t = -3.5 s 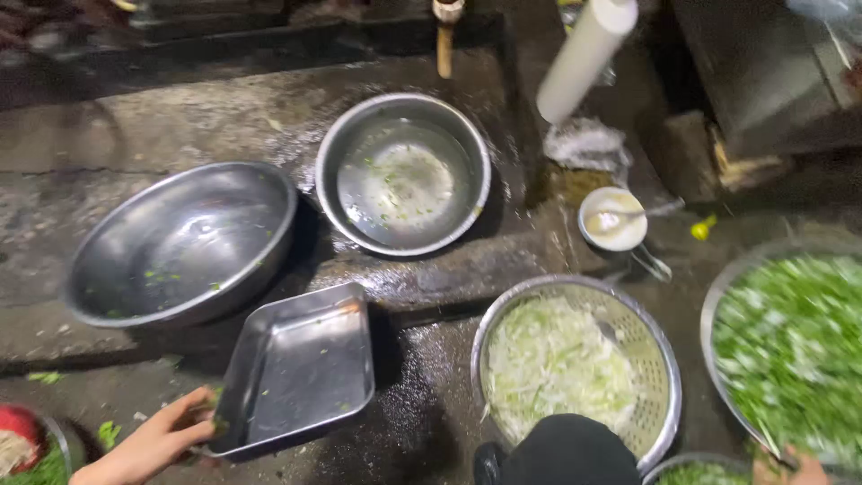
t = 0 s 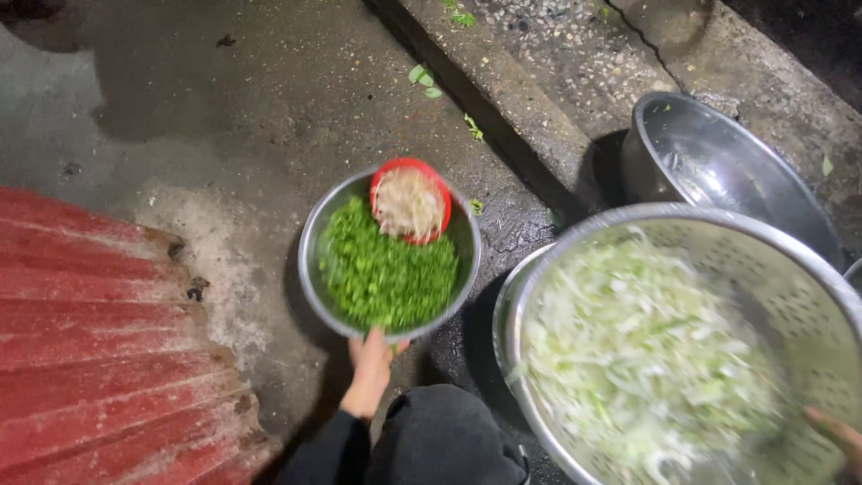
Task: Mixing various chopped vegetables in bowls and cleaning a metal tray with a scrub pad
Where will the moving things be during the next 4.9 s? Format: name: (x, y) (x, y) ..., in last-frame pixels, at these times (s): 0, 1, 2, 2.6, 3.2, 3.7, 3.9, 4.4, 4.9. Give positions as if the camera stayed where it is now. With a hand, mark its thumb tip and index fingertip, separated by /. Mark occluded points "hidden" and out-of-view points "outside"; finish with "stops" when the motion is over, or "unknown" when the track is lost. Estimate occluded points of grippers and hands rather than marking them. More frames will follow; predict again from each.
steel colander with large holes: (687, 357) (518, 180) stops
steel colander full of chopped greens: (389, 256) (406, 363) stops
small red plastic bowl: (409, 202) (411, 302) (342, 299) (315, 315) (299, 324) (295, 315) stops
left hand: (379, 324)/(370, 321) (362, 329)/(348, 304) (319, 332)/(317, 321) (303, 357)/(298, 349) (299, 364)/(292, 356) (298, 361)/(292, 356) stops
right hand: (852, 429)/(793, 398) (565, 230)/(595, 221) (460, 355)/(456, 319) (402, 392)/(405, 350) (386, 320)/(398, 295) (349, 376)/(344, 344) (345, 429)/(338, 396) (336, 358)/(349, 343) (381, 398)/(399, 372)

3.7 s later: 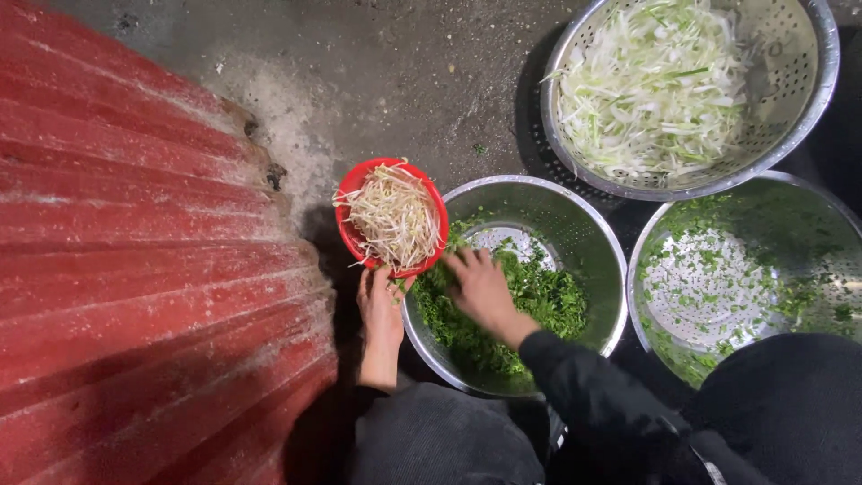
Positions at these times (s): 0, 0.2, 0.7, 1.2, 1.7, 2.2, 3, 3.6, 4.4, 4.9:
steel colander with large holes: (690, 84) (690, 84) (690, 84) (690, 84) (690, 84) (690, 84) (678, 75) (615, 210) (598, 227) (617, 235)
small red plastic bowl: (391, 217) (395, 216) (394, 217) (397, 216) (405, 215) (402, 216) (405, 215) (377, 213) (356, 224) (358, 221)
left hand: (390, 267)/(382, 260) (390, 267)/(382, 260) (394, 265)/(385, 259) (394, 264)/(386, 258) (398, 263)/(388, 258) (398, 261)/(388, 258) (396, 259)/(386, 258) (376, 265)/(369, 268) (358, 269)/(353, 271) (358, 269)/(353, 266)
right hand: (449, 291)/(446, 256) (446, 344)/(439, 310) (439, 270)/(449, 255) (489, 319)/(504, 294) (517, 291)/(543, 276) (537, 314)/(533, 272) (712, 163)/(720, 163) (757, 263)/(786, 196) (724, 298)/(780, 230) (763, 316)/(819, 239)

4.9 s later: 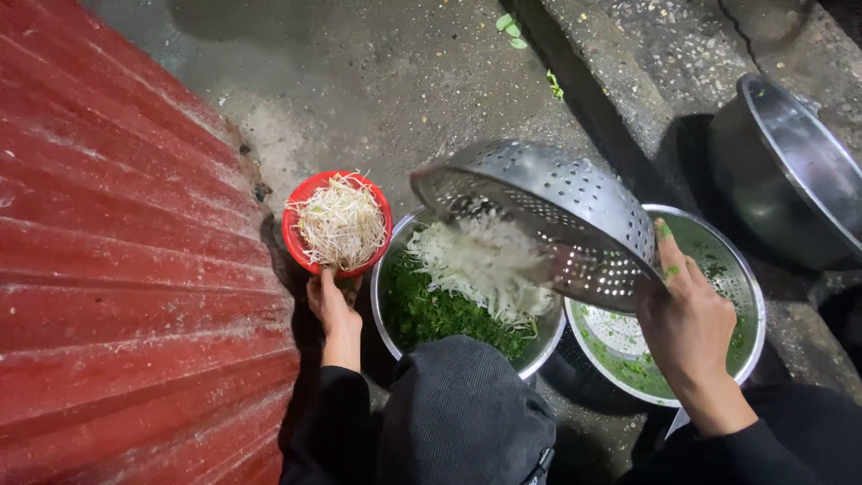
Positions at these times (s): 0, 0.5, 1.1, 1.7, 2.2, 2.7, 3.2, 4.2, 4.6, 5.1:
steel colander with large holes: (541, 222) (559, 220) (669, 197) (636, 190) (558, 160) (502, 145) (502, 164) (514, 157) (498, 153) (499, 160)
small red plastic bowl: (337, 225) (342, 223) (359, 206) (367, 193) (341, 205) stops
left hand: (332, 269)/(327, 268) (337, 266)/(332, 267) (345, 248)/(335, 250) (363, 209)/(338, 206) (446, 205)/(432, 220) (389, 218)/(397, 227) (391, 225)/(396, 228) (390, 224)/(389, 222) (384, 223)/(383, 221) (396, 227)/(393, 225)
right hand: (642, 280)/(667, 220) (668, 288)/(684, 223) (768, 250)/(775, 279) (745, 214)/(749, 237) (603, 131)/(650, 63) (453, 224)/(438, 195) (456, 220)/(451, 205) (422, 246)/(412, 187) (449, 266)/(444, 247) (494, 237)/(509, 208)

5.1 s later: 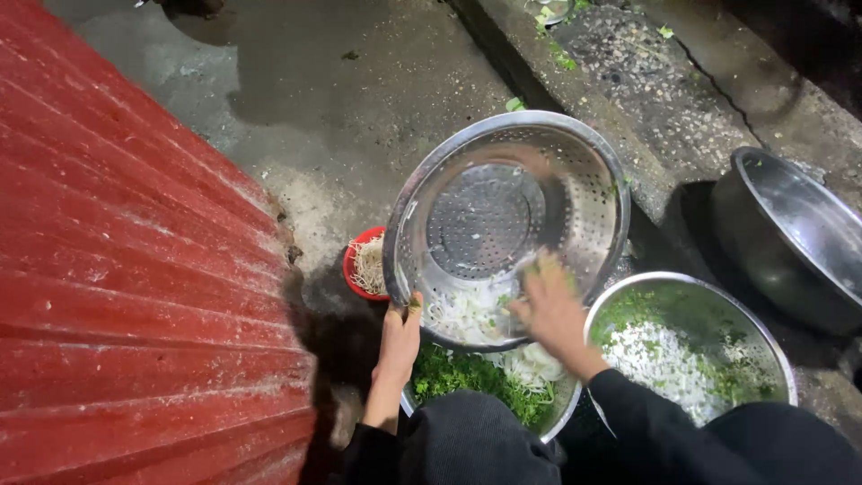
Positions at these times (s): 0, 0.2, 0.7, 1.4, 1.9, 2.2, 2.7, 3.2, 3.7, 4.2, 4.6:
steel colander with large holes: (506, 229) (494, 227) (493, 226) (507, 228) (523, 225) (508, 228) (498, 221) (477, 208) (492, 194) (602, 215) (545, 203)
fine-holed steel colander with herb bits: (688, 361) (688, 361) (688, 361) (688, 361) (688, 361) (688, 361) (688, 361) (688, 361) (688, 361) (676, 370) (719, 392)
left hand: (414, 288)/(412, 286) (400, 297)/(405, 300) (393, 298)/(398, 296) (401, 298)/(406, 294) (422, 306)/(414, 294) (420, 303)/(410, 294) (409, 301)/(398, 289) (404, 301)/(398, 293) (453, 269)/(435, 283) (557, 267)/(518, 272) (530, 244)/(516, 250)
right hand: (506, 298)/(519, 270) (455, 318)/(455, 279) (459, 338)/(449, 311) (474, 317)/(467, 277) (469, 306)/(483, 273) (466, 335)/(467, 319) (478, 303)/(476, 288) (468, 361)/(468, 341) (525, 387)/(519, 365) (752, 405)/(779, 398) (823, 406)/(816, 411)

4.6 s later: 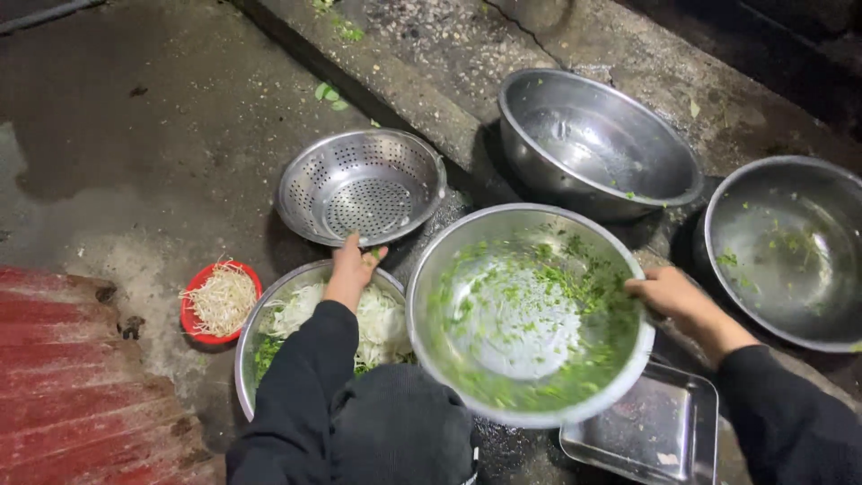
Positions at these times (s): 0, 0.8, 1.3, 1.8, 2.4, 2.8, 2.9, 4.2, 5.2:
fine-holed steel colander with herb bits: (529, 314) (369, 227) (299, 247) (280, 249) (322, 237) (293, 243) (301, 242) (296, 241) (318, 237)
left hand: (358, 233)/(356, 240) (318, 311)/(322, 303) (248, 324)/(253, 315) (229, 331)/(240, 325) (253, 326)/(277, 320) (234, 328)/(253, 318) (242, 328)/(261, 319) (238, 321)/(253, 317) (266, 333)/(278, 336)
right hand: (622, 290)/(621, 295) (377, 158)/(419, 136) (289, 257)/(283, 256) (316, 223)/(308, 213) (245, 160)/(244, 163) (249, 174)/(247, 174) (246, 192)/(237, 191) (282, 294)/(268, 291) (322, 302)/(329, 276)

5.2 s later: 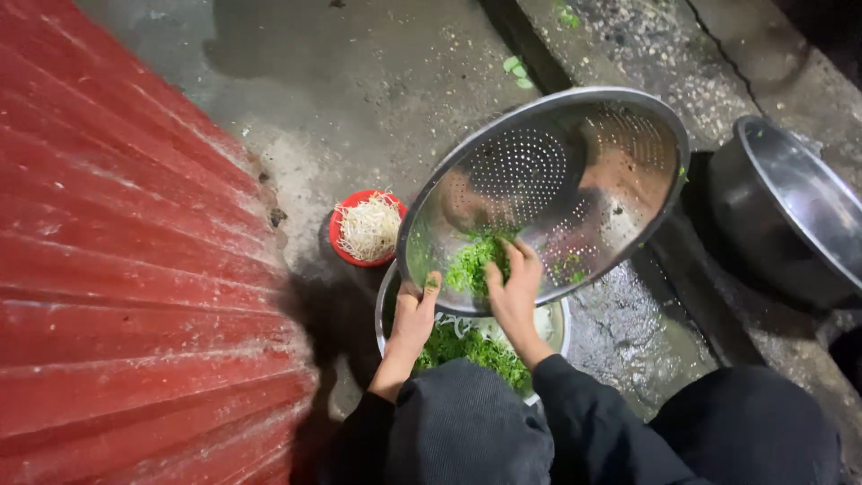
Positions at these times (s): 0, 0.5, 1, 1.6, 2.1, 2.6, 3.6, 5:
small red plastic bowl: (368, 228) (368, 228) (368, 228) (368, 228) (368, 228) (368, 228) (441, 255) (537, 318)
fine-holed steel colander with herb bits: (543, 201) (528, 208) (539, 198) (543, 198) (555, 165) (570, 174) stops
left hand: (437, 272)/(434, 278) (434, 272)/(425, 276) (427, 271)/(419, 269) (443, 275)/(439, 271) (448, 234)/(440, 233) (488, 204)/(471, 195) (412, 288)/(401, 285) (478, 332)/(474, 304)
right hand: (488, 264)/(504, 242) (470, 314)/(472, 310) (475, 263)/(483, 251) (457, 288)/(455, 273) (485, 284)/(488, 255) (549, 336)/(542, 316) (528, 262)/(527, 239) (614, 317)/(598, 294)

